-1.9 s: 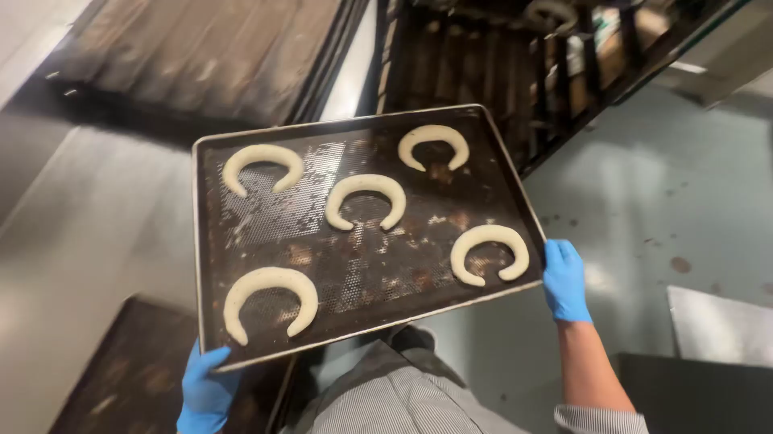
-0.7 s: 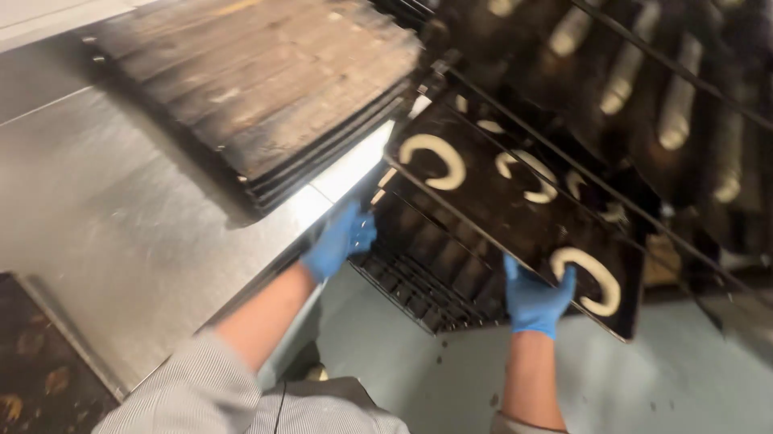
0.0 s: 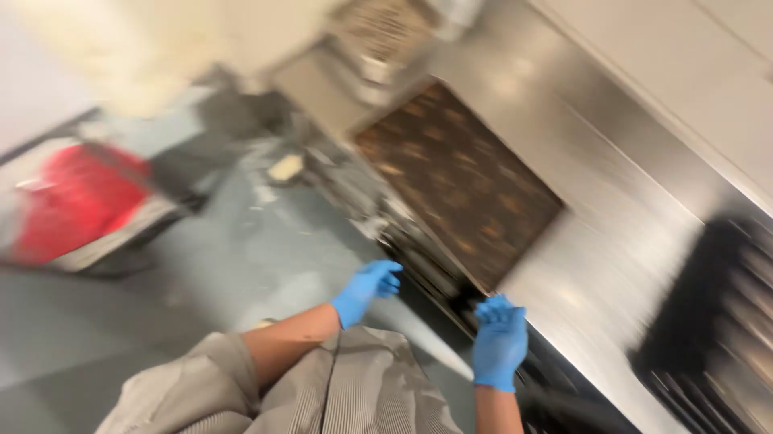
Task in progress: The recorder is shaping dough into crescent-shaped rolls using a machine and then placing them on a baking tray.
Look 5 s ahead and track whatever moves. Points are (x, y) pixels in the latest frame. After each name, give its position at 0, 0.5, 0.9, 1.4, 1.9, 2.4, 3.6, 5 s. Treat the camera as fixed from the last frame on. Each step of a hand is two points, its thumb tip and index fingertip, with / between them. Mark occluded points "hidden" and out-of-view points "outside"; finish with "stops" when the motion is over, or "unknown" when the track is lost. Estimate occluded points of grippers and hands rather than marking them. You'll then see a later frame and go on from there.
left hand: (390, 267)/(399, 271) (155, 107)/(197, 112) (5, 87)/(33, 89) outside outside outside outside (35, 60)/outside
right hand: (522, 311)/(501, 300) (203, 126)/(205, 123) (122, 27)/(130, 29) outside outside outside outside (63, 44)/(56, 6)

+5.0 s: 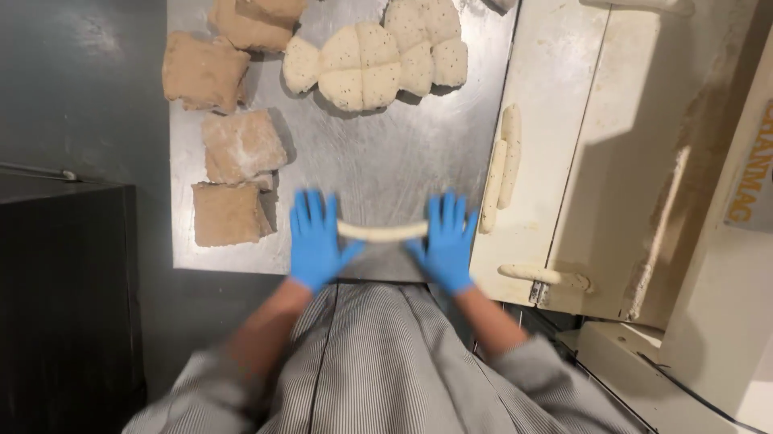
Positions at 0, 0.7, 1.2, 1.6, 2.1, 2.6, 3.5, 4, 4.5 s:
pale seeded dough roll: (382, 233) (381, 230) (366, 218) (362, 199) (282, 193) (520, 343) outside outside outside
left hand: (362, 243)/(329, 194) (340, 241)/(321, 196) (320, 259)/(296, 214) (317, 198)/(281, 159) (276, 208)/(261, 205) (532, 385)/(543, 348) outside outside outside
right hand: (405, 239)/(437, 198) (424, 228)/(451, 181) (414, 258)/(433, 213) (398, 162)/(416, 114) (410, 196)/(423, 156) outside outside outside outside

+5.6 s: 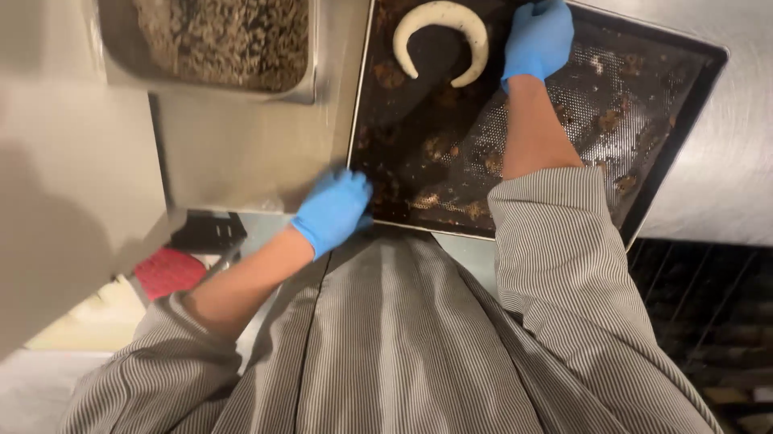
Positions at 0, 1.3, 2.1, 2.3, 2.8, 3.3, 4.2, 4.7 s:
dark perforated baking tray with brown stains: (519, 121) (492, 146) (481, 162) stops
left hand: (366, 215)/(358, 198) (354, 193)/(332, 172) (321, 220)/(350, 225) (296, 234)/(338, 244) (131, 391)/(171, 359) outside outside outside
right hand: (530, 6)/(534, 13) (602, 210)/(617, 202) (331, 268)/(332, 239) (314, 262)/(324, 255) outside/(109, 433) (95, 355)/(100, 334) (10, 392)/(29, 378) outside

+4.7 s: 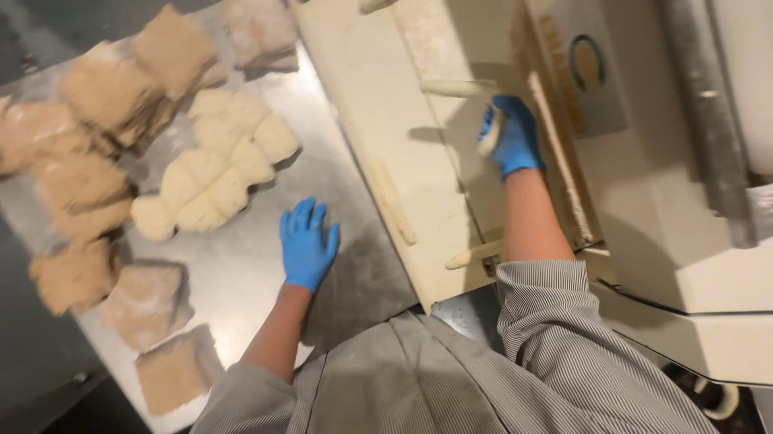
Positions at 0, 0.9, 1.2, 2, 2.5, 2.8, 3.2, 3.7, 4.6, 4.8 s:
pale seeded dough roll: (492, 130) (596, 146) (550, 208) (544, 299) (330, 250) (326, 270) (326, 270) (335, 311) (330, 331) (314, 282)
left hand: (336, 227)/(322, 206) (380, 208)/(378, 183) (424, 229)/(415, 195) (352, 349)/(337, 298) (312, 259)/(305, 246) (328, 248)/(327, 222) (322, 259)/(302, 220) (308, 339)/(294, 293) (299, 329)/(287, 289) (270, 269)/(250, 245)
right hand: (501, 97)/(498, 97) (576, 151)/(614, 138) (583, 201)/(612, 181) (542, 301)/(564, 303) (363, 232)/(363, 226) (341, 240)/(335, 208) (346, 254)/(370, 219) (371, 323)/(385, 291) (374, 311)/(398, 273) (373, 222)/(395, 196)

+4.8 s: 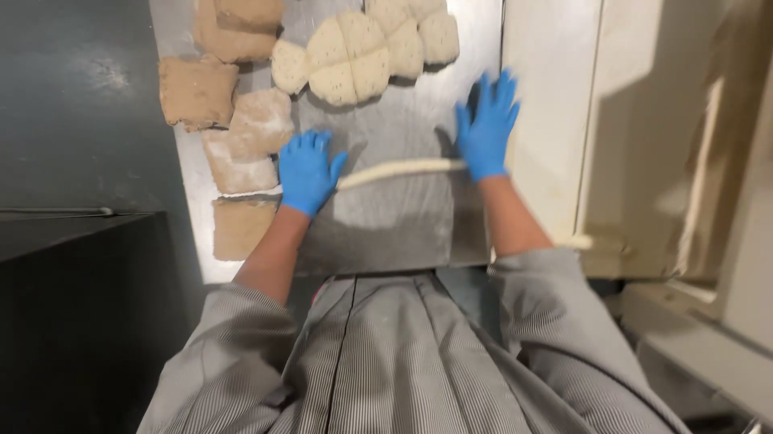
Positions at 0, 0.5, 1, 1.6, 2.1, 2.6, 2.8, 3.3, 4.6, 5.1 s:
pale seeded dough roll: (396, 168) (372, 160) (570, 378) outside outside outside outside outside hidden hidden
left hand: (348, 156)/(327, 127) (374, 174)/(362, 160) (548, 385)/(551, 350) outside outside outside outside outside outside (340, 396)/(361, 374)
right hand: (458, 105)/(486, 72) (540, 270)/(565, 254) outside outside outside outside outside outside (549, 393)/(540, 380) (473, 222)/(476, 218)

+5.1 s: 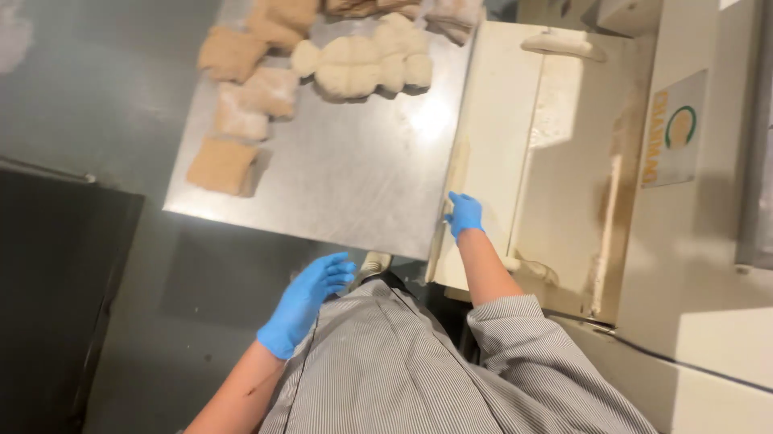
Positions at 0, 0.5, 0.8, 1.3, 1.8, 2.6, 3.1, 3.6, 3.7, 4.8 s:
pale seeded dough roll: (455, 187) (426, 76) (448, 90) (486, 114) (525, 139) (426, 140) (366, 141) (365, 182) (370, 164) (364, 180)
left hand: (329, 268)/(349, 261) (297, 156)/(296, 151) (283, 120)/(254, 96) (310, 108)/(291, 75) (395, 113)/(378, 72) (365, 154)/(362, 120) (362, 105)/(343, 68) (354, 180)/(333, 135) (357, 149)/(332, 105) (330, 192)/(310, 154)
right hand: (452, 192)/(454, 193) (434, 57)/(433, 62) (502, 79)/(510, 80) (535, 108)/(550, 122) (515, 142)/(526, 132) (362, 146)/(370, 118) (387, 107)/(418, 79) (381, 187)/(406, 150) (397, 148)/(431, 116) (399, 209)/(424, 173)

